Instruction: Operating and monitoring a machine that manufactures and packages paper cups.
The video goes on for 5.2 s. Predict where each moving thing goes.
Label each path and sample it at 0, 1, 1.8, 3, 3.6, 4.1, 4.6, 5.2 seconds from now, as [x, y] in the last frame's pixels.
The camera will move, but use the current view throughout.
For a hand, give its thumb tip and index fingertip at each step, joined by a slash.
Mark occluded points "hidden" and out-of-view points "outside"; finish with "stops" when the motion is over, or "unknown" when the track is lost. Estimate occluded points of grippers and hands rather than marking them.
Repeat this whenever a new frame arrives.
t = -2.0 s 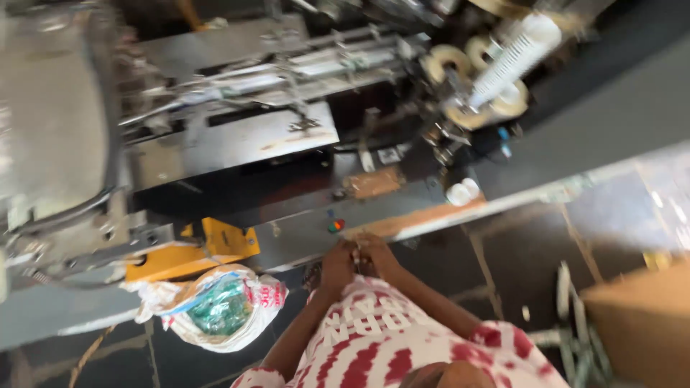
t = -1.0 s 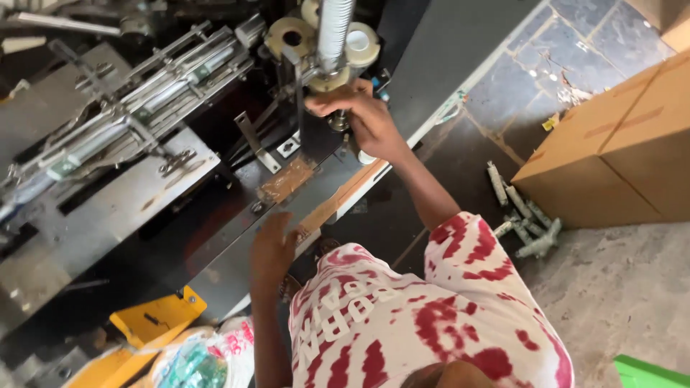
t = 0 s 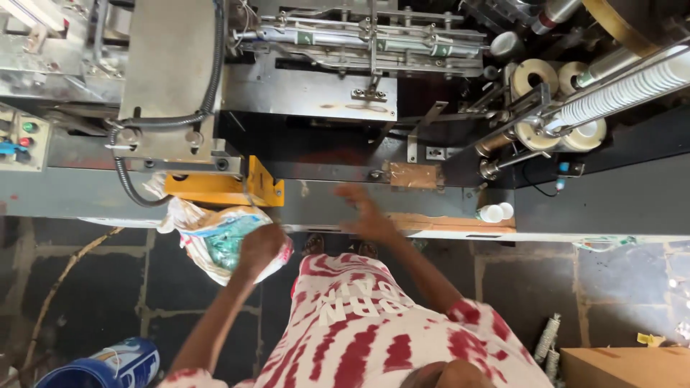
tall stack of paper cups: [625, 92] [625, 92] [625, 92] [625, 92] [591, 104] [596, 103] stops
clear plastic sleeve with green print: hidden [442, 170] [405, 220] [386, 233] [393, 245] [378, 236] [372, 236] [367, 233]
left hand: [283, 242]/[277, 236] [383, 183]/[384, 181] [390, 217]/[395, 214] [378, 264]/[382, 253] [378, 249]/[383, 243] [353, 234]/[366, 225] [354, 234]/[364, 230] [352, 233]/[365, 221]
right hand: [341, 227]/[340, 194] [471, 172]/[460, 166] [396, 242]/[401, 237] [557, 87]/[569, 79] [522, 111]/[557, 84] [529, 109]/[567, 84] [528, 110]/[572, 82] [529, 110]/[578, 82]

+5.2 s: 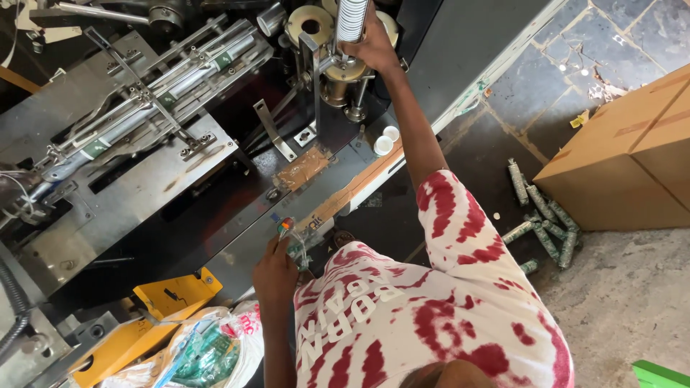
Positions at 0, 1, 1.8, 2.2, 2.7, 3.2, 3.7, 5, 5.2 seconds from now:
tall stack of paper cups: [351, 20] [354, 16] [358, 10] [328, 114] [301, 203] [295, 219] [290, 236] [273, 246] [277, 243]
clear plastic sleeve with green print: [296, 248] [297, 249] [298, 247] [289, 235] [298, 222] [303, 229] [301, 239] [302, 218] [299, 222]
left hand: [285, 259]/[287, 240] [287, 255]/[288, 242] [289, 250]/[289, 240] [280, 246]/[285, 226] [300, 220]/[290, 199] [298, 228]/[286, 208] [306, 241]/[296, 222] [306, 242]/[297, 231] [297, 240]/[289, 229]

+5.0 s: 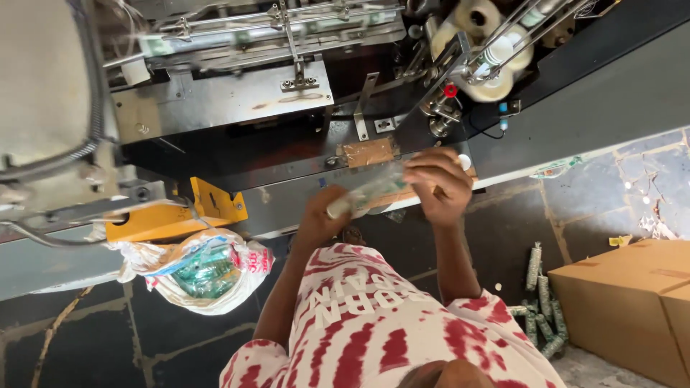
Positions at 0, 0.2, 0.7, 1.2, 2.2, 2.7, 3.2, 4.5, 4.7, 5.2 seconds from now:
tall stack of paper cups: [369, 193] [361, 195] [335, 253] [369, 232] [357, 224] [377, 230] hidden hidden hidden hidden
clear plastic sleeve with green print: [369, 193] [361, 195] [339, 250] [367, 225] [358, 218] [374, 214] hidden hidden hidden hidden
clear plastic sleeve with green print: hidden hidden hidden hidden hidden hidden hidden [189, 286] [179, 291] [105, 307]
left hand: [357, 217]/[353, 204] [350, 211]/[346, 198] [349, 234]/[349, 231] [357, 236]/[363, 228] [352, 216]/[354, 206] [366, 192]/[368, 190] [213, 281]/[206, 283] [180, 285]/[180, 289] [143, 301]/[141, 301] [136, 292]/[134, 284]
right hand: [403, 182]/[404, 181] [366, 212]/[351, 191] [364, 220]/[355, 205] [360, 204]/[362, 210] [363, 209]/[357, 200] [384, 218]/[384, 215] [419, 274]/[415, 275] [195, 293]/[174, 272] [193, 288]/[189, 287] [189, 277]/[178, 253]

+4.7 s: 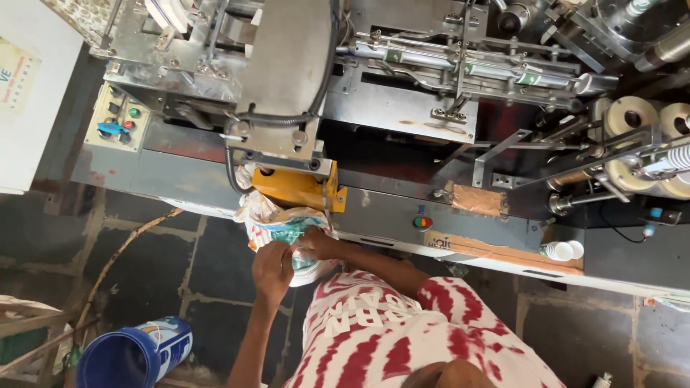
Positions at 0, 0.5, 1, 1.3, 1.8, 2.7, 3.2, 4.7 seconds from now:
clear plastic sleeve with green print: [300, 252] [269, 242] [418, 218] [430, 209] [436, 206] [477, 254] [486, 212] [458, 229]
short stack of paper cups: [675, 160] [675, 160] [675, 160] [675, 160] [675, 160] [675, 160] [675, 160] [689, 128]
left hand: [287, 250]/[288, 249] [293, 240]/[294, 233] [393, 231]/[381, 229] [379, 199]/[378, 196] [399, 194]/[402, 194] [478, 247]/[474, 245] [476, 255]/[490, 237] [428, 239]/[435, 238]
right hand: [299, 254]/[295, 251] [327, 246]/[325, 221] [451, 210]/[449, 213] [496, 202]/[487, 208] [475, 214]/[475, 211] [482, 255]/[480, 249] [670, 178]/outside [667, 139]/outside

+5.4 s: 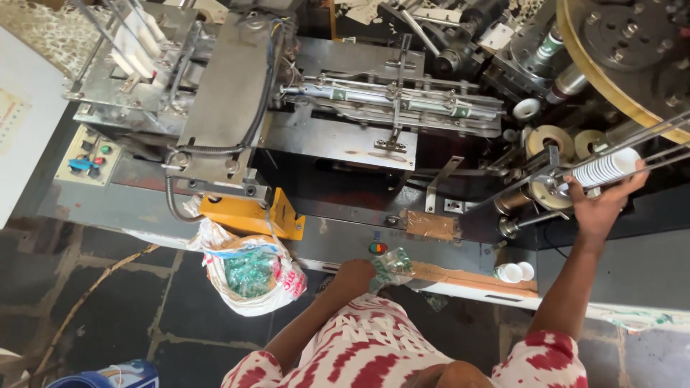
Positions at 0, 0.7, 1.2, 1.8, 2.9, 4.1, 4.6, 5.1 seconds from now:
clear plastic sleeve with green print: [391, 267] [396, 277] [388, 272] [384, 264] [332, 259] [386, 223] stops
short stack of paper cups: [604, 169] [603, 177] [491, 212] [376, 248] [315, 250] [375, 244] [379, 251] [381, 251]
left hand: [366, 279]/[367, 278] [366, 267]/[383, 259] [368, 257]/[377, 247] [381, 266]/[372, 241] [338, 256]/[336, 240] [375, 257]/[373, 239] [378, 262]/[375, 246] [381, 261]/[378, 244]
right hand: [567, 180]/[634, 162] [563, 189]/[630, 172] [537, 197]/[580, 175] [378, 261]/[383, 247] [431, 258]/[431, 250] [580, 183]/[610, 173] [572, 189]/[603, 178] [573, 188]/[604, 173]

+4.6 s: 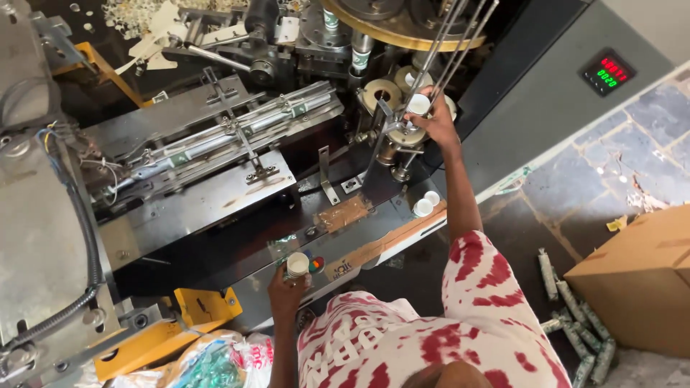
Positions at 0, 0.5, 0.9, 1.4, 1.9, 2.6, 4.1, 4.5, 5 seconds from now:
short stack of paper cups: [296, 265] [299, 264] [300, 260] [285, 248] [296, 253] [300, 261] [299, 268] stops
few nested white paper cups: [417, 106] [417, 104] [360, 164] [285, 242] hidden hidden hidden hidden hidden
left hand: [304, 274]/[293, 261] [305, 271]/[294, 258] [307, 269]/[295, 254] [306, 257]/[291, 244] [309, 259]/[291, 247] [308, 271]/[295, 259] [307, 276]/[295, 263] stops
right hand: [406, 117]/[419, 97] [406, 116]/[417, 92] [438, 48]/[452, 22] [298, 264]/[296, 255] [405, 127]/[413, 111] [460, 102]/[447, 96] [382, 147]/[373, 149] [397, 287]/[400, 286] [384, 281]/[387, 280]

